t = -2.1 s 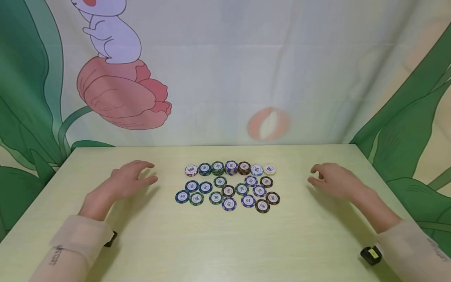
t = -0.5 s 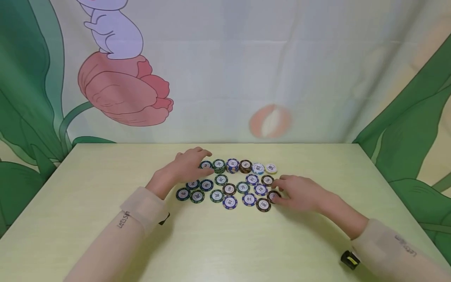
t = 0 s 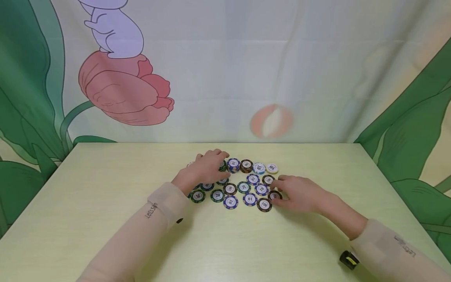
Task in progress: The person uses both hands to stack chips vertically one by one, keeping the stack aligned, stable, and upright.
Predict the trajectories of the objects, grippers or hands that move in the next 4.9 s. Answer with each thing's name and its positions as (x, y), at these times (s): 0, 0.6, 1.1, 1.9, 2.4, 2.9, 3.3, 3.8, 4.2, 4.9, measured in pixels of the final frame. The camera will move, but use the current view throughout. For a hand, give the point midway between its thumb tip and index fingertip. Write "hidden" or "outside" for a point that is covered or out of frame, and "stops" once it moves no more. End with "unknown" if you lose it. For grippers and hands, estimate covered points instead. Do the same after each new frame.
brown poker chip: (275, 197) (275, 196) (276, 196) (269, 185) (260, 173) (253, 168) (250, 167) (249, 165) stops
left hand: (224, 162) (234, 162) (236, 164) stops
right hand: (262, 190) (263, 191) (265, 192) (259, 182) (251, 171) (245, 166) stops

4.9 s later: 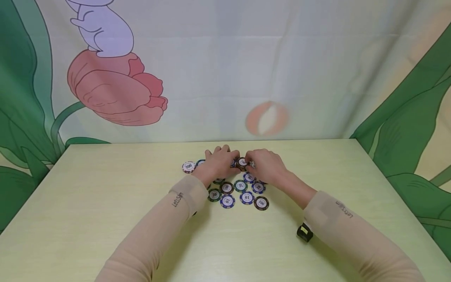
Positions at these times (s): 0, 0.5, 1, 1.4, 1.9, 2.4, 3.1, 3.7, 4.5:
brown poker chip: (264, 180) (264, 180) (264, 178) (268, 179) (269, 180) (270, 181) (263, 174) (250, 167) (247, 164)
right hand: (239, 162) (243, 164) (257, 174) (260, 176) (261, 177) (262, 178) (256, 173) (244, 167) (243, 164)

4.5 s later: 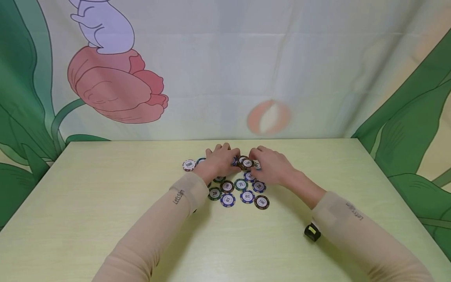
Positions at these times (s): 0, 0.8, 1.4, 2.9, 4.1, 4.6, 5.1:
brown poker chip: (261, 202) (261, 202) (261, 202) (261, 202) (276, 186) stops
right hand: (244, 162) (241, 162) (240, 161) (254, 188) (263, 178) (265, 180) (268, 182)

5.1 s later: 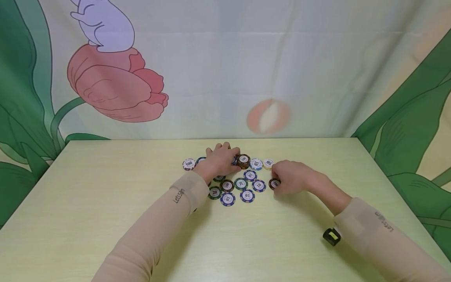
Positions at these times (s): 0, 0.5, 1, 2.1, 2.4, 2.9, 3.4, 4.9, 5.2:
brown poker chip: (275, 184) (266, 177) (256, 167) (247, 160) (246, 159) stops
left hand: (234, 159) (234, 159) (234, 159) (234, 160) (234, 160) (234, 160) (234, 160) (227, 161) (224, 160)
right hand: (268, 181) (259, 176) (249, 166) (240, 159) (242, 159) (242, 160) (240, 159) (249, 179) (252, 183)

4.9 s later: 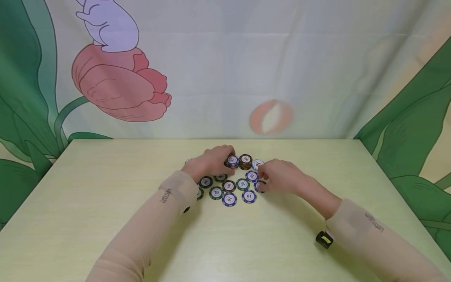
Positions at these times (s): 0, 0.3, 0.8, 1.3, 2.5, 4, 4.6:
purple poker chip: (261, 186) (261, 186) (261, 186) (261, 187) (248, 174) (236, 167) (235, 165)
right hand: (251, 180) (253, 184) (255, 185) (255, 184) (243, 173) (232, 167) (230, 166)

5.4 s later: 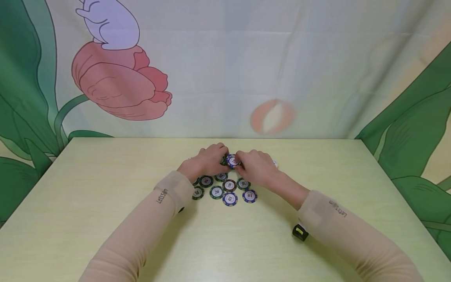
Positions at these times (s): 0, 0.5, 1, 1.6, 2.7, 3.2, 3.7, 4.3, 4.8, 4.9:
purple poker chip: hidden hidden hidden (251, 176) (254, 177) (255, 176) (244, 167) (238, 163) (237, 160) (236, 159)
right hand: (230, 162) (230, 160) (230, 160) (242, 171) (247, 175) (248, 175) (238, 165) (234, 162) (231, 160) (231, 159)

